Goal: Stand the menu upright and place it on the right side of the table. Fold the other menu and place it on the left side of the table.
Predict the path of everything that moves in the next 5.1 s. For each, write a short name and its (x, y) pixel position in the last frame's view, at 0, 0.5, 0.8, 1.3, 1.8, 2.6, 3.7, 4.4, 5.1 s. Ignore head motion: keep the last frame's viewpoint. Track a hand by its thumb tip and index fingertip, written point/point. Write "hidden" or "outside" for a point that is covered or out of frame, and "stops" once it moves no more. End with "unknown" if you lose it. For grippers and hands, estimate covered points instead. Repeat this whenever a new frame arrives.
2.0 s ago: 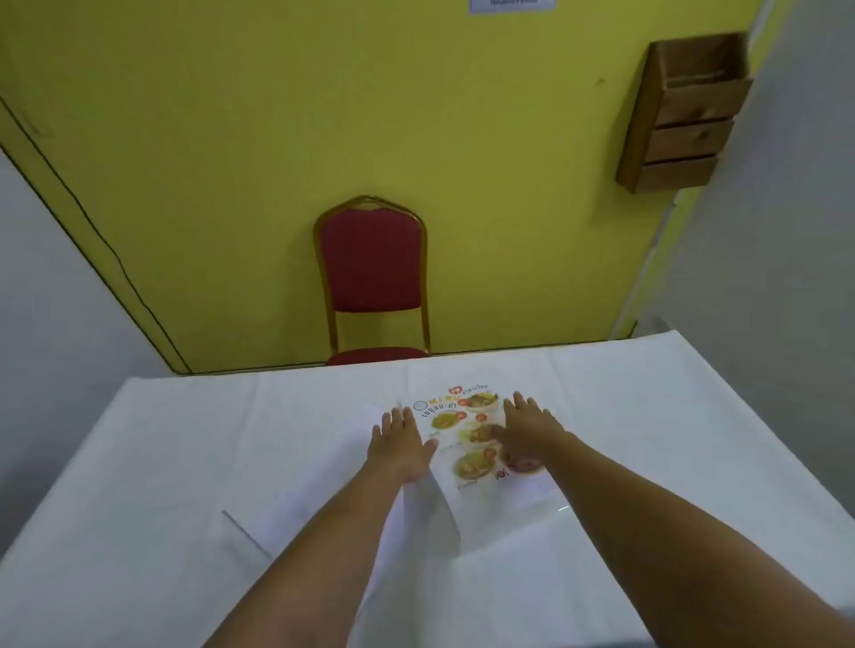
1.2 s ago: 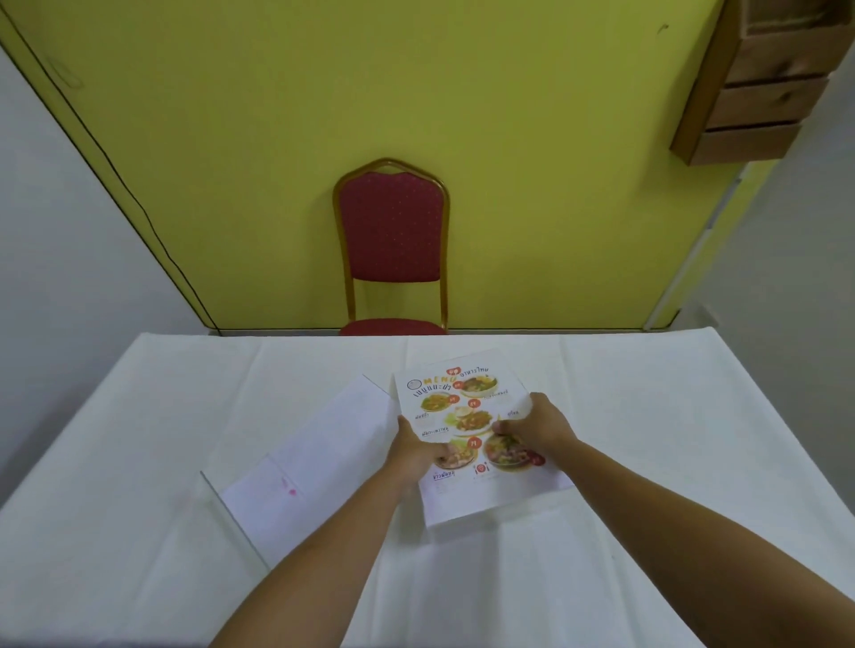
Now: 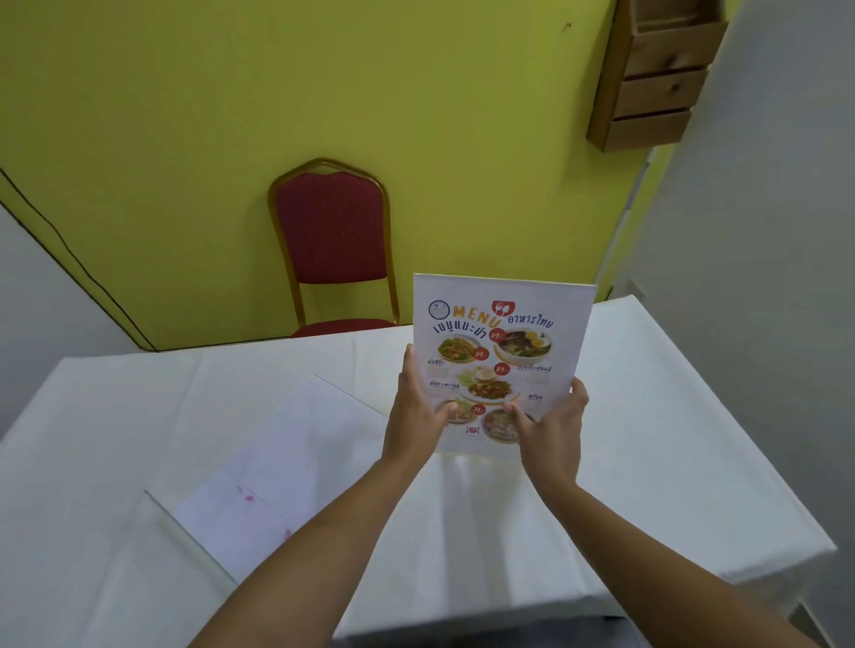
Thai food menu in acrylic stand: (494, 370) (493, 374) (493, 373) (479, 380) stops
Chinese food menu in acrylic stand: (278, 476) (278, 476) (278, 476) (278, 476) (298, 479) (288, 474) (228, 389) (186, 414) (68, 470)
left hand: (453, 406)/(411, 342) (446, 409)/(410, 346) (436, 428)/(407, 372) (331, 455)/(302, 417) (268, 458)/(234, 431) (241, 431)/(219, 442) (193, 325)/(139, 282) (176, 347)/(95, 269) outside
right hand: (509, 404)/(566, 377) (521, 429)/(566, 391) (511, 448)/(567, 413) (394, 493)/(429, 452) (289, 515)/(349, 472) (285, 508)/(347, 472) (278, 425)/(294, 363) (193, 445)/(208, 385) outside/(26, 421)

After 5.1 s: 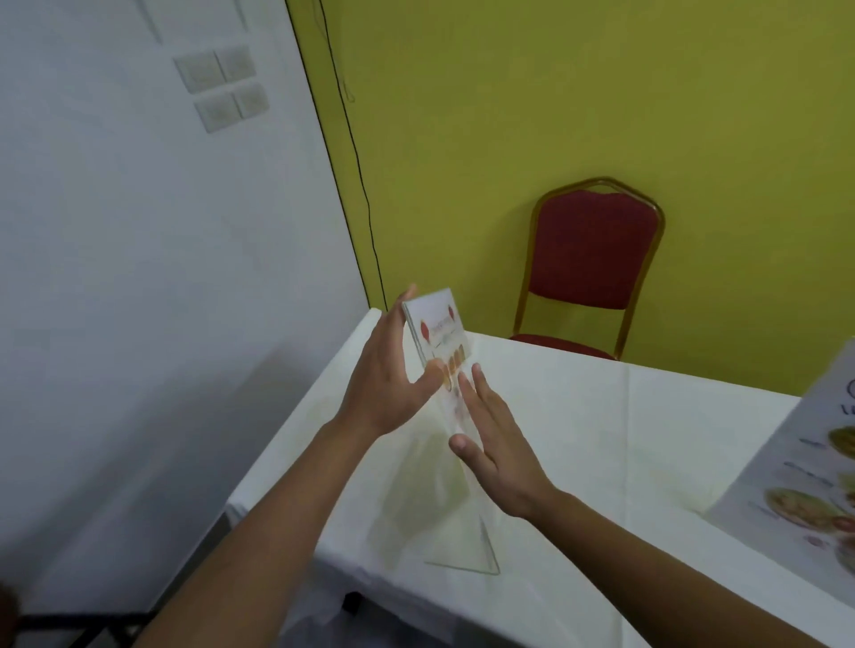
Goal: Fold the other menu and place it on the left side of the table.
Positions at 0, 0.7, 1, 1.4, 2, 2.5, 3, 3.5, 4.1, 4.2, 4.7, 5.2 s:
Chinese food menu in acrylic stand: (452, 414) (433, 414) (459, 407) (581, 390) (620, 417) (612, 414) (615, 410) (581, 374) (416, 300) (401, 293) (367, 276) (364, 281)
left hand: (442, 357)/(414, 288) (397, 349)/(375, 307) (420, 354)/(393, 314) (526, 344)/(513, 317) (566, 360)/(553, 342) (570, 416)/(545, 379) (573, 428)/(539, 390) (537, 402)/(504, 373) (396, 341)/(374, 326) (383, 335)/(362, 322) (359, 321)/(339, 312) (358, 330)/(340, 320)
right hand: (451, 433)/(460, 367) (430, 392)/(470, 365) (458, 392)/(512, 359) (579, 380)/(674, 356) (634, 418)/(720, 398) (634, 438)/(711, 417) (637, 450)/(681, 433) (600, 412)/(635, 392) (454, 333)/(476, 312) (439, 326)/(460, 305) (411, 310)/(426, 298) (410, 315)/(426, 303)

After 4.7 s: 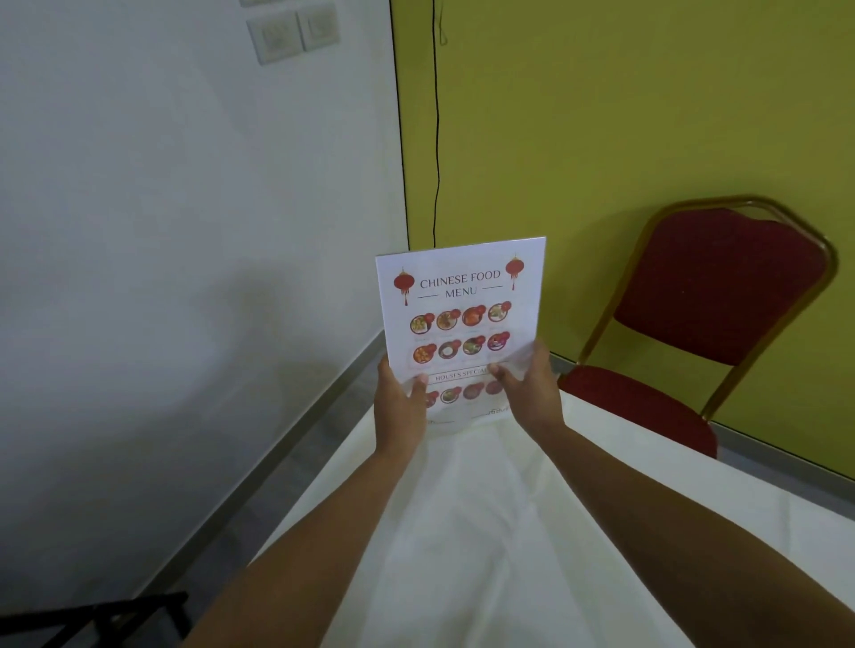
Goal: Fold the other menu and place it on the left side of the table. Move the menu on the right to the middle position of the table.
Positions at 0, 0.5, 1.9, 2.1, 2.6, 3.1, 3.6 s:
Chinese food menu in acrylic stand: (461, 337) (454, 342) (600, 490) (600, 490) (600, 490) hidden hidden
left hand: (426, 373)/(400, 351) (423, 383)/(399, 361) outside outside outside outside outside
right hand: (497, 366)/(519, 350) (494, 372)/(517, 355) outside outside outside outside outside

